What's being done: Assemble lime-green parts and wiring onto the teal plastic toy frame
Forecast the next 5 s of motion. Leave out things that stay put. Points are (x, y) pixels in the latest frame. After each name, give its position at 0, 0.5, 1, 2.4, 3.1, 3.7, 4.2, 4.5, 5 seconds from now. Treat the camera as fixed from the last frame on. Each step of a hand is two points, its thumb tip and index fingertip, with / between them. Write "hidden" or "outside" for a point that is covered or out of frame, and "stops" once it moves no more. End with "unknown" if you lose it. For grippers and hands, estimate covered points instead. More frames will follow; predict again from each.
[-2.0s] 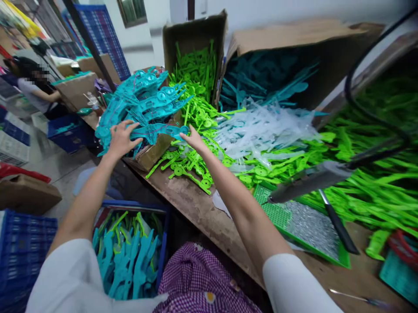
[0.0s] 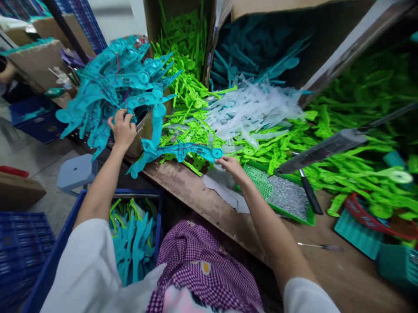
teal plastic toy frame with LED wires: (181, 151) (181, 159) (190, 165) (223, 183) (213, 184) (208, 184) (217, 193) (222, 193) (221, 197)
teal plastic toy frame: (155, 132) (166, 149) (165, 141) (189, 144) (203, 152) (207, 158) stops
left hand: (130, 124)/(133, 116) (155, 171)/(154, 155) (150, 160)/(152, 151) (175, 142)/(177, 139) (207, 171)/(208, 169) (199, 158)/(196, 156) (172, 176)/(171, 172) (189, 172)/(187, 167) (187, 175)/(183, 168)
right hand: (214, 160)/(217, 165) (216, 168)/(220, 173) (226, 185)/(227, 190) (271, 223)/(269, 227) (255, 221)/(251, 224) (254, 225)/(250, 227) (258, 234)/(255, 241) (268, 238)/(267, 245) (272, 236)/(275, 233)

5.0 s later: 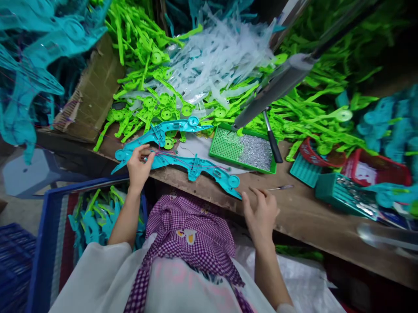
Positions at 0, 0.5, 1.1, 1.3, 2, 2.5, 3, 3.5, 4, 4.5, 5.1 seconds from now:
teal plastic toy frame with LED wires: (195, 167) (196, 167) (188, 165) (189, 164) (189, 164) (186, 162) (185, 144) (204, 138) (199, 139) (204, 138) (227, 181)
left hand: (154, 152)/(149, 146) (153, 156)/(146, 151) (145, 139)/(148, 136) (143, 134)/(148, 133) (141, 130)/(142, 126) (158, 143)/(154, 138) (155, 140)/(154, 139) (159, 144)/(156, 140) (198, 159)/(199, 153) (171, 169)/(167, 155) (170, 144)/(164, 140)
right hand: (241, 192)/(243, 187) (157, 161)/(156, 159) (188, 164)/(189, 166) (203, 177)/(203, 178) (312, 218)/(344, 218) (183, 168)/(178, 156) (183, 150)/(182, 138) (203, 130)/(201, 137) (197, 133)/(195, 139) (209, 136)/(206, 145) (214, 174)/(215, 172)

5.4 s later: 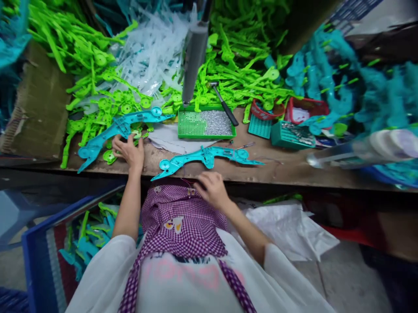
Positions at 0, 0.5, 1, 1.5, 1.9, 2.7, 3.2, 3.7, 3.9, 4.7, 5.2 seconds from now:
teal plastic toy frame with LED wires: (208, 156) (208, 156) (208, 156) (208, 156) (204, 150) (208, 134) (196, 143) (231, 127) (232, 120) (209, 104) (212, 108)
left hand: (141, 140)/(134, 135) (138, 143)/(135, 134) (148, 154)/(142, 148) (167, 171)/(171, 166) (155, 174)/(165, 168) (207, 129)/(193, 124) (203, 143)/(188, 134) (238, 139)/(235, 127) (239, 126)/(239, 114) (220, 143)/(212, 136) (220, 145)/(214, 139)
right hand: (197, 181)/(195, 176) (196, 180)/(192, 177) (217, 136)/(212, 135) (258, 120)/(247, 120) (236, 155)/(240, 146) (236, 154)/(233, 153) (275, 156)/(269, 160) (268, 124)/(261, 128) (267, 146)/(272, 143) (299, 130)/(289, 130) (295, 125)/(294, 123)

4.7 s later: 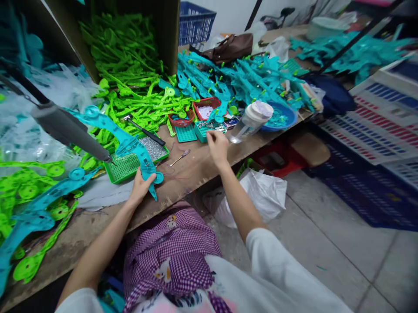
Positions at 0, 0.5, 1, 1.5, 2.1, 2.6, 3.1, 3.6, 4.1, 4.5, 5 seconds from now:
teal plastic toy frame with LED wires: (129, 144) (135, 145) (136, 145) stops
left hand: (157, 173)/(150, 170) (159, 175)/(152, 171) (159, 174)/(153, 169) (160, 176)/(154, 170) (159, 176)/(154, 171) (160, 176)/(154, 170) (160, 176)/(155, 170) (160, 178)/(156, 170) (160, 179)/(155, 173) (159, 177)/(154, 171) (163, 179)/(158, 173)
right hand: (204, 134)/(201, 135) (205, 127)/(204, 125) (201, 127)/(200, 127) (152, 165)/(152, 167) (151, 163)/(149, 164) (197, 127)/(194, 126) (180, 139)/(178, 138) (154, 166)/(152, 166) (154, 165)/(151, 166) (154, 166)/(150, 167) (157, 175)/(162, 157)

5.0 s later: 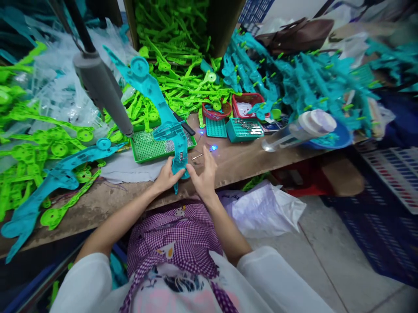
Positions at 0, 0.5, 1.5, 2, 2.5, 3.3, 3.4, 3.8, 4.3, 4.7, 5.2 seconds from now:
teal plastic toy frame with LED wires: (169, 128) (205, 169) (152, 175) (150, 182) stops
left hand: (186, 168)/(181, 161) (177, 221)/(183, 216) (183, 178)/(180, 161) (182, 185)/(177, 163) (182, 154)/(180, 152) (185, 155)/(186, 159) (187, 157)/(186, 160) (188, 158)/(184, 161) (185, 156)/(179, 153) (177, 159)/(171, 155) (191, 192)/(202, 189)
right hand: (183, 163)/(192, 145) (223, 183)/(216, 167) (215, 179)/(216, 175) (215, 168)/(213, 170) (179, 140)/(176, 141) (207, 142)/(206, 130) (198, 153)/(197, 146) (186, 164)/(186, 160) (180, 159)/(183, 158) (180, 191)/(180, 191) (204, 160)/(192, 156)

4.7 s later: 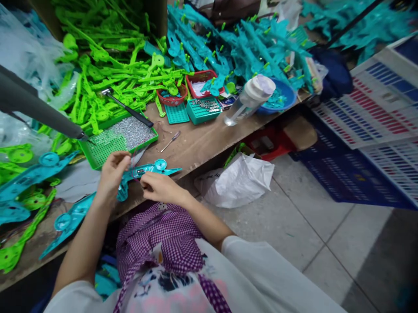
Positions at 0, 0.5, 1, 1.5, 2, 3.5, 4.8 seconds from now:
left hand: (133, 159)/(128, 156) (156, 187)/(164, 182) (124, 170)/(132, 164) (56, 227)/(48, 212) (91, 236)/(60, 234) (104, 192)/(102, 190) (111, 198)/(119, 196)
right hand: (146, 190)/(146, 190) (157, 153)/(147, 152) (145, 188)/(144, 192) (176, 155)/(167, 162) (168, 164)/(173, 156) (121, 179)/(125, 180) (135, 189)/(138, 191)

